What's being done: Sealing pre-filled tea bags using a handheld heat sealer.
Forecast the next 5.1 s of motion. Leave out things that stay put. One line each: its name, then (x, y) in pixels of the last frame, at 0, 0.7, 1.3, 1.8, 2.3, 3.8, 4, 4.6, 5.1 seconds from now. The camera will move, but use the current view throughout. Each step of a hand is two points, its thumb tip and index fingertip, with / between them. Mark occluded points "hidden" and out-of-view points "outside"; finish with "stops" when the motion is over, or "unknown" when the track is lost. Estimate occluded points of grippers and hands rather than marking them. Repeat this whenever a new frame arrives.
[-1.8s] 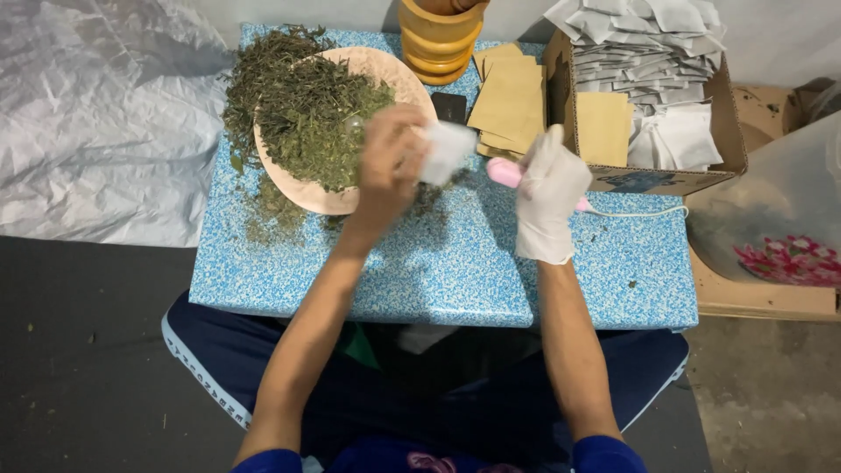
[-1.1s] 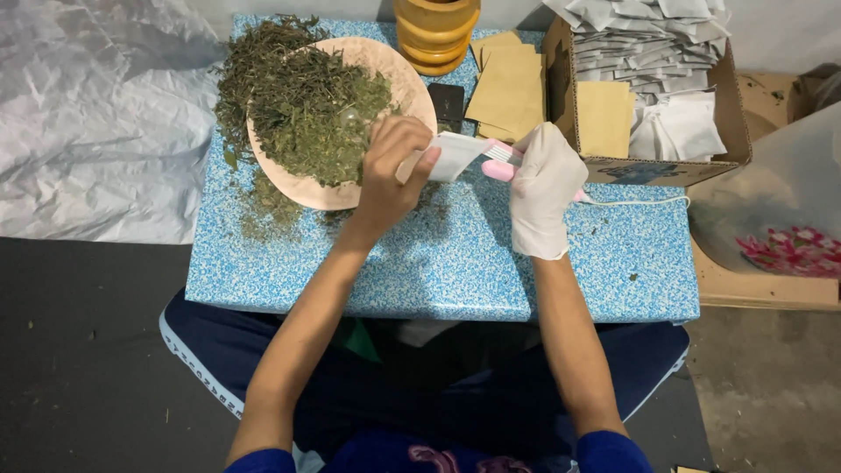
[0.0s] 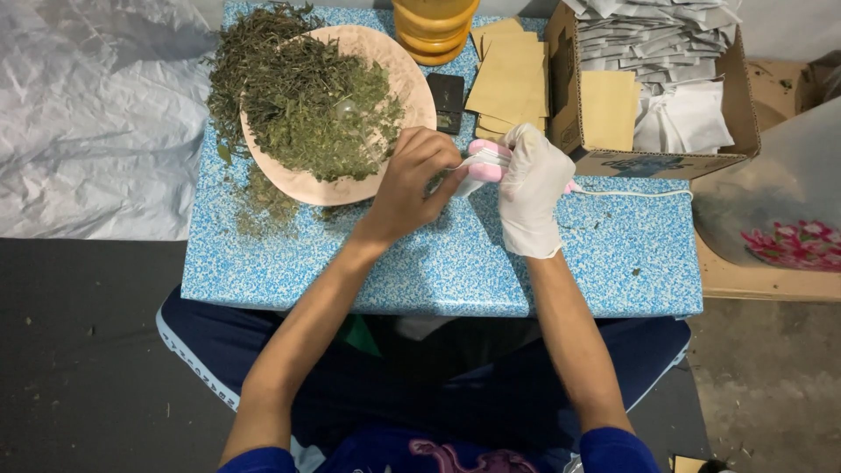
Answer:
white tea bag: (465, 177) (467, 181) (467, 182) (452, 189) hidden (462, 182) (467, 184) stops
pink handheld heat sealer: (491, 163) (491, 165) (490, 167) (483, 177) (469, 182) (484, 164) stops
left hand: (471, 166)/(463, 168) (469, 167)/(473, 163) (468, 168)/(472, 165) (476, 190)/(470, 172) (482, 195)/(467, 181) (479, 179)/(467, 174) (475, 171)/(465, 175) stops
right hand: (496, 142)/(502, 156) (524, 133)/(498, 159) (517, 139)/(493, 165) (506, 142)/(492, 174) (486, 160)/(472, 177) (515, 135)/(494, 162) (515, 137)/(497, 159) (509, 136)/(499, 154) (505, 138)/(500, 155)

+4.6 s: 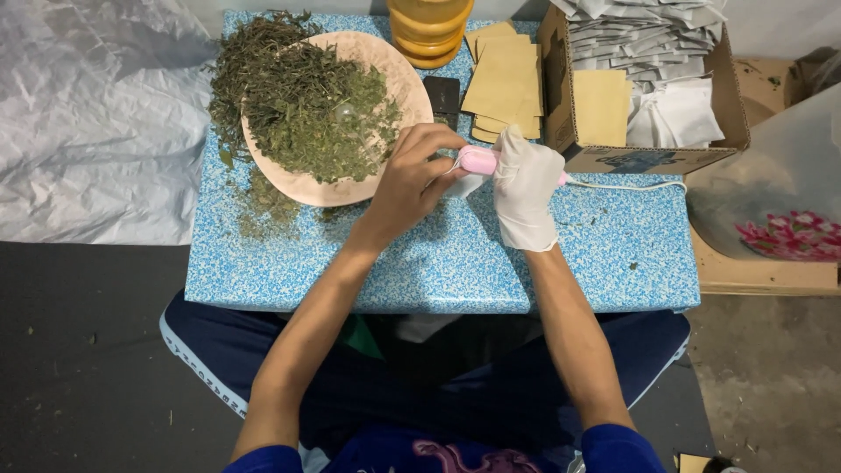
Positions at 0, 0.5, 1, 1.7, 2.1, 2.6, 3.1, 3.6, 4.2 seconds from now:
white tea bag: (465, 183) (466, 182) (465, 181) (463, 180) (460, 177) (456, 166) (452, 161) stops
pink handheld heat sealer: (482, 162) (483, 162) (483, 160) (485, 160) (486, 160) (493, 160) stops
left hand: (471, 167)/(454, 172) (471, 167)/(455, 172) (469, 167)/(452, 173) (467, 166)/(451, 170) (468, 165)/(449, 169) (461, 156)/(438, 167) (455, 147)/(432, 165) (448, 145)/(430, 167) (442, 144)/(428, 166)
right hand: (504, 136)/(494, 154) (500, 138)/(496, 155) (492, 140)/(497, 154) (491, 139)/(499, 153) (486, 143)/(503, 154) (506, 133)/(505, 153) (518, 130)/(507, 154) (530, 125)/(507, 159) (533, 119)/(507, 163)

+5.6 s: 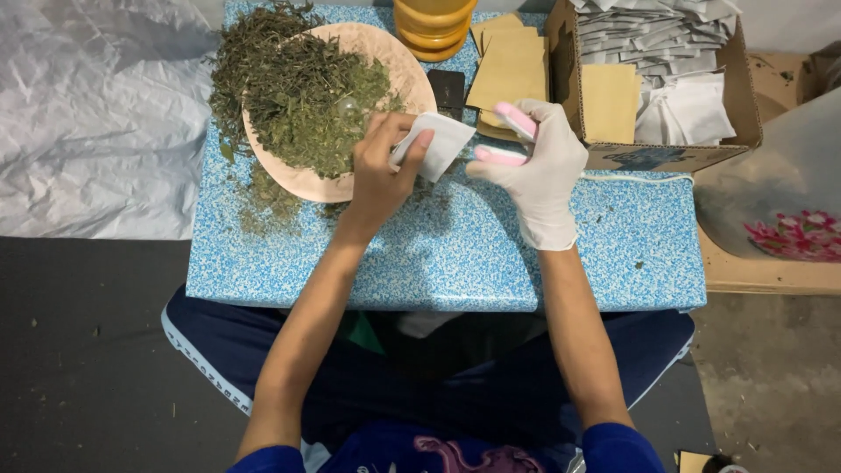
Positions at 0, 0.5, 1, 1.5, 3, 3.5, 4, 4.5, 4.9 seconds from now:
white tea bag: (439, 145) (445, 148) (447, 154) (428, 153) (424, 156) (422, 155) (430, 157) (433, 165) (435, 172)
pink handheld heat sealer: (513, 139) (526, 129) (506, 131) (489, 144) (486, 152) (484, 153) (470, 162) stops
left hand: (427, 129)/(426, 132) (440, 137)/(433, 142) (440, 139)/(440, 134) (451, 143)/(454, 142) (452, 145)/(457, 143) (444, 140)/(455, 145) (462, 159)/(457, 151) (458, 154)/(448, 166) (455, 150)/(446, 161)
right hand: (448, 156)/(514, 112) (496, 130)/(517, 99) (461, 148)/(510, 101) (444, 167)/(486, 119) (444, 166)/(474, 135) (444, 166)/(474, 143) (439, 176)/(460, 153) (439, 177)/(461, 152) (439, 175)/(480, 161)

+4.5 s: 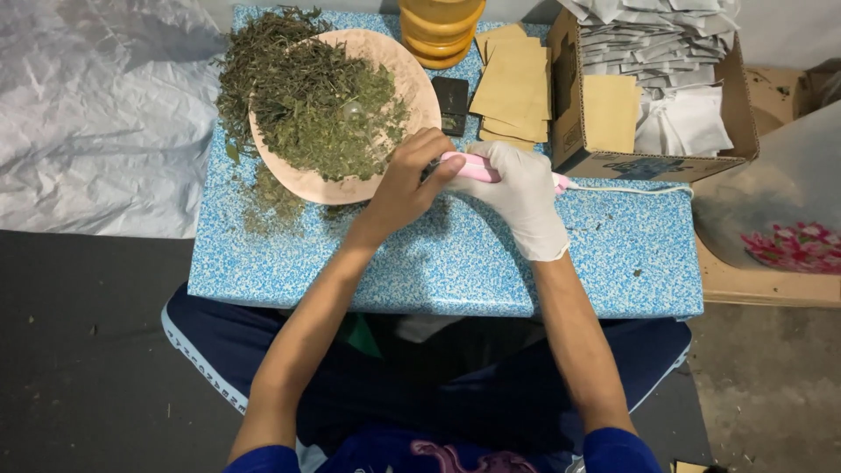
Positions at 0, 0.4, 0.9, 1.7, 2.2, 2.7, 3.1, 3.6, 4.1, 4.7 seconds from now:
white tea bag: (439, 168) (441, 175) (443, 183) (459, 180) (460, 178) (460, 172) (458, 173) (458, 169) (455, 163) (452, 158)
pink handheld heat sealer: (474, 168) (472, 165) (466, 160) (488, 155) (489, 155) (491, 152) (490, 153) (492, 154) stops
left hand: (464, 157)/(454, 170) (462, 153)/(453, 164) (443, 146)/(445, 162) (462, 161)/(450, 170) (465, 159)/(446, 172) (466, 155)/(444, 169) (465, 155)/(448, 169) (462, 154)/(443, 168) (456, 151)/(440, 166) (450, 147)/(437, 162)
right hand: (444, 180)/(467, 156) (444, 178)/(485, 165) (439, 182)/(481, 164) (453, 171)/(500, 167) (455, 172)/(504, 169) (458, 168)/(507, 169) (456, 170)/(506, 169) (459, 167)/(508, 169) stops

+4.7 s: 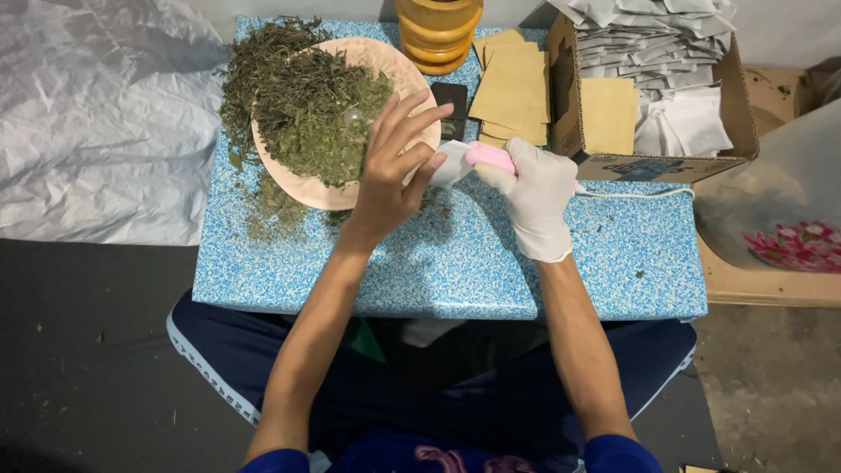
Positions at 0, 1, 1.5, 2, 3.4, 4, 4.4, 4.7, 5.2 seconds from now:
white tea bag: (449, 164) (441, 156) (410, 133) (434, 150) (438, 169) (434, 168) (442, 171) stops
pink handheld heat sealer: (494, 158) (496, 156) (503, 154) (494, 146) (479, 160) stops
left hand: (447, 153)/(434, 168) (429, 140)/(423, 156) (393, 124)/(402, 131) (422, 138)/(420, 143) (450, 157)/(454, 156) (451, 162)/(454, 163) (459, 167)/(446, 173) (454, 162)/(446, 172) (451, 157)/(451, 167)
right hand: (463, 170)/(508, 172) (464, 167)/(510, 173) (464, 168)/(505, 165) (455, 171)/(497, 116) (445, 175)/(474, 155) stops

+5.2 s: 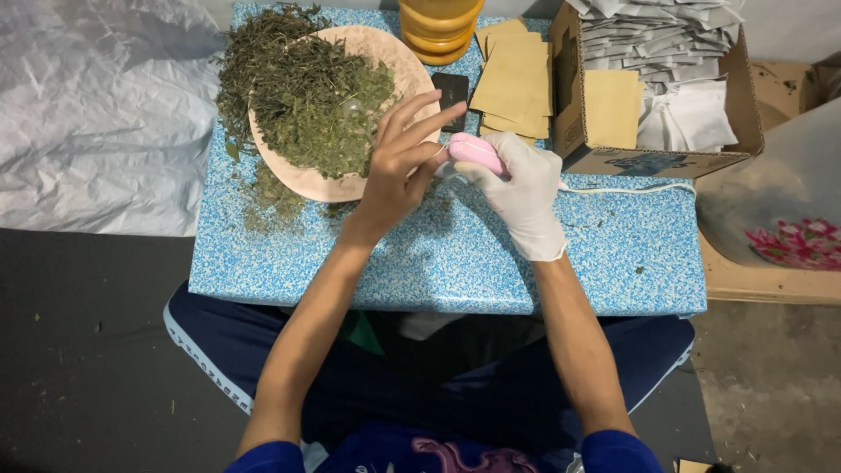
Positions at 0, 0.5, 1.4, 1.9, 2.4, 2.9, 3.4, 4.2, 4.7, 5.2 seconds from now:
white tea bag: (445, 169) (444, 169) (443, 168) (443, 162) (441, 159) (439, 157) (436, 152) (426, 142) (424, 140) (416, 135)
pink handheld heat sealer: (478, 152) (479, 155) (479, 154) (480, 153) (481, 153) (482, 153) (482, 152) (483, 152) (485, 151) (503, 141)
left hand: (453, 149)/(452, 159) (454, 150)/(449, 174) (454, 148)/(451, 167) (451, 145)/(448, 167) (448, 143)/(447, 163) (444, 141)/(443, 161) (434, 132)/(438, 152) (419, 123)/(426, 137) (415, 121)/(421, 139) (401, 124)/(405, 134)
right hand: (444, 164)/(475, 152) (458, 166)/(475, 146) (457, 166)/(477, 147) (457, 166)/(479, 148) (458, 164)/(479, 147) (459, 164)/(478, 148) (461, 165)/(478, 145) (464, 164)/(483, 146) (461, 164)/(482, 144) (475, 152)/(502, 138)

